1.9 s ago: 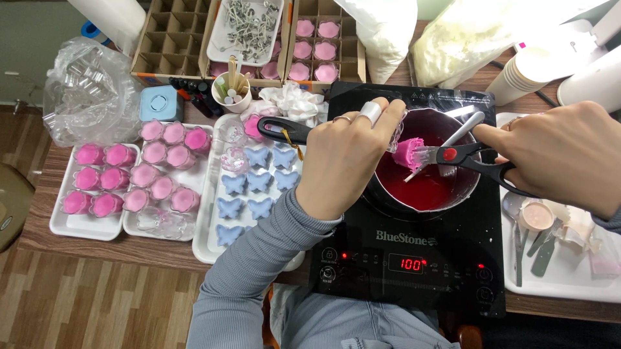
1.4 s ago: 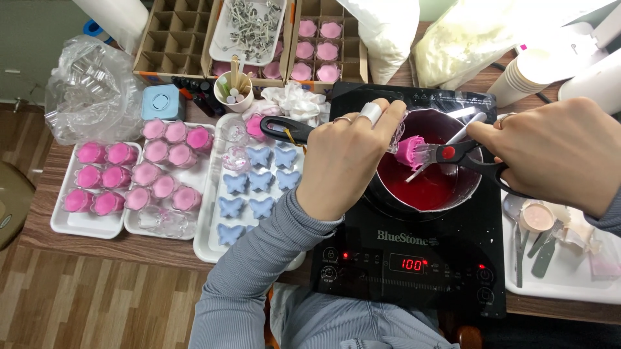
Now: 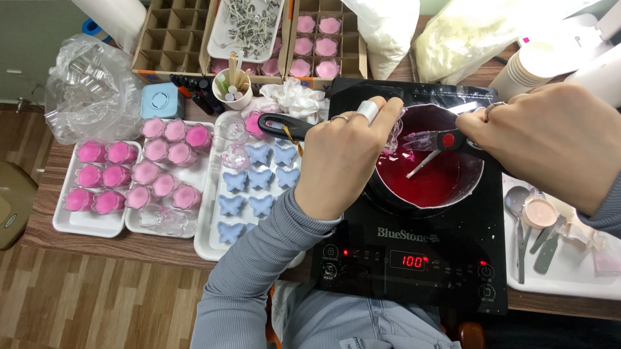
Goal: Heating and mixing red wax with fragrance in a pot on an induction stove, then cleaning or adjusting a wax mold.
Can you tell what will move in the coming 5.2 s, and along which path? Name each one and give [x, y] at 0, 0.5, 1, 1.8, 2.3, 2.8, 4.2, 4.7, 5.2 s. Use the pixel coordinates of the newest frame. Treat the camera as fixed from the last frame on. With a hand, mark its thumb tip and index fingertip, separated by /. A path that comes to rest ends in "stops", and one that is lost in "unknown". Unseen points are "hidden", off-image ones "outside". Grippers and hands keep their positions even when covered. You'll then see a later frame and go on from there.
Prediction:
black-handled scissors: [456, 142] [493, 133] [481, 156] [497, 151] [492, 153] [513, 159] [351, 219] [267, 182] [260, 175]
clear flower-shaped plastic cup: [391, 136] [392, 133] [404, 138] [406, 142] [409, 143] [404, 137] [257, 198] [171, 174] [184, 167]
left hand: [372, 128]/[391, 97] [397, 156]/[387, 101] [404, 158]/[408, 107] [407, 163]/[405, 116] [411, 163]/[404, 120] [406, 155]/[403, 115] [287, 207]/[257, 176] [207, 174]/[173, 156] [214, 172]/[184, 161]
right hand: [497, 131]/[501, 129] [548, 161]/[541, 135] [519, 183]/[524, 158] [523, 180]/[537, 163] [528, 186]/[535, 169] [549, 196]/[551, 168] [387, 245]/[374, 214] [295, 203]/[288, 178] [285, 192]/[280, 171]

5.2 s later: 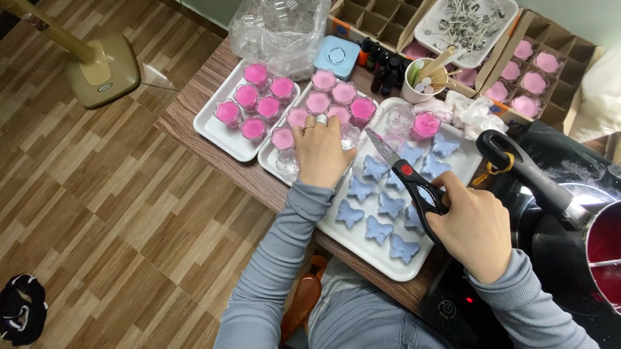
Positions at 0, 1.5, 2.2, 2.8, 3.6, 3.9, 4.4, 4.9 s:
black-handled scissors: [412, 179] [406, 159] [406, 155] [419, 169] [578, 277] outside outside outside
flower-shaped cup of bright pink wax: [362, 110] [364, 110] [366, 114] [375, 118] [562, 222] [617, 240] outside outside
left hand: [354, 151]/[336, 127] [355, 124]/[359, 101] [363, 127]/[362, 102] [386, 139]/[369, 103] [549, 244]/[553, 194] [587, 261]/[614, 215] [592, 252]/outside [593, 250]/outside
right hand: [431, 209]/[437, 187] [422, 187]/[431, 166] [418, 188]/[430, 165] [435, 210]/[446, 183] [601, 331]/outside outside outside outside

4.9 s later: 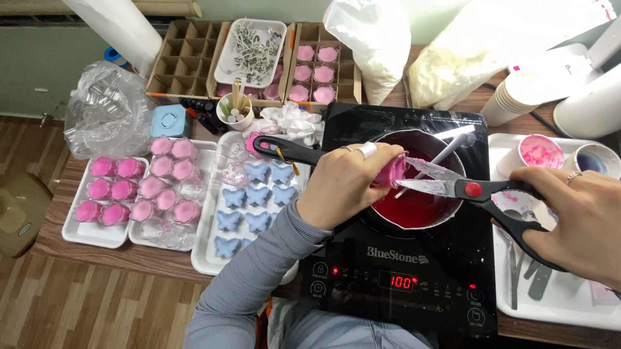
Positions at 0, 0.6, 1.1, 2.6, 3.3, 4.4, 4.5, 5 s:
black-handled scissors: [483, 193] [475, 187] [464, 183] [461, 186] [466, 187] [517, 191] [518, 188] [469, 181]
pink wax chunk: hidden hidden hidden hidden hidden [442, 164] [444, 163] [414, 174]
left hand: [389, 186]/[398, 149] [392, 180]/[398, 152] [389, 176]/[393, 154] [390, 174]/[393, 165] [396, 168]/[390, 168] [390, 183]/[395, 139] [389, 181]/[390, 135] [386, 184]/[379, 140]
right hand: [510, 221]/[516, 182] [517, 218]/[518, 182] [502, 210]/[504, 176] [489, 213]/[496, 184] [501, 212]/[497, 184] [543, 226]/[545, 190] [545, 222]/[548, 186] [508, 195]/[520, 189]

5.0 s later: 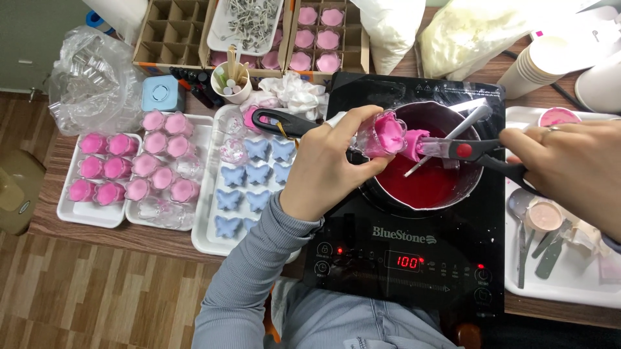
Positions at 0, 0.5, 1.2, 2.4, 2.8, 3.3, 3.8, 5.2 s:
black-handled scissors: [475, 151] [466, 140] [462, 138] [431, 136] [429, 138] [427, 138] [425, 141] [424, 144]
pink wax chunk: [415, 144] [414, 138] [413, 143] [402, 150] stops
right hand: [516, 165]/[530, 158] [516, 137]/[513, 128] [508, 132]/[504, 122] [456, 141]/[452, 119] [459, 140]/[463, 117] [463, 134]/[474, 113] [465, 138]/[464, 114] [467, 137]/[461, 119]

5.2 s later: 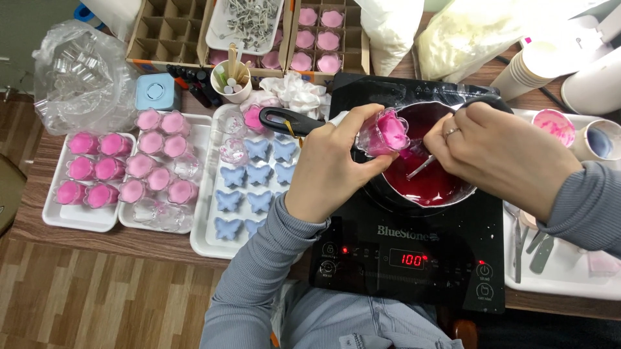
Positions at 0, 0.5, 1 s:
right hand: [466, 139]/[461, 121] [459, 143]/[449, 125] [464, 142]/[456, 120]

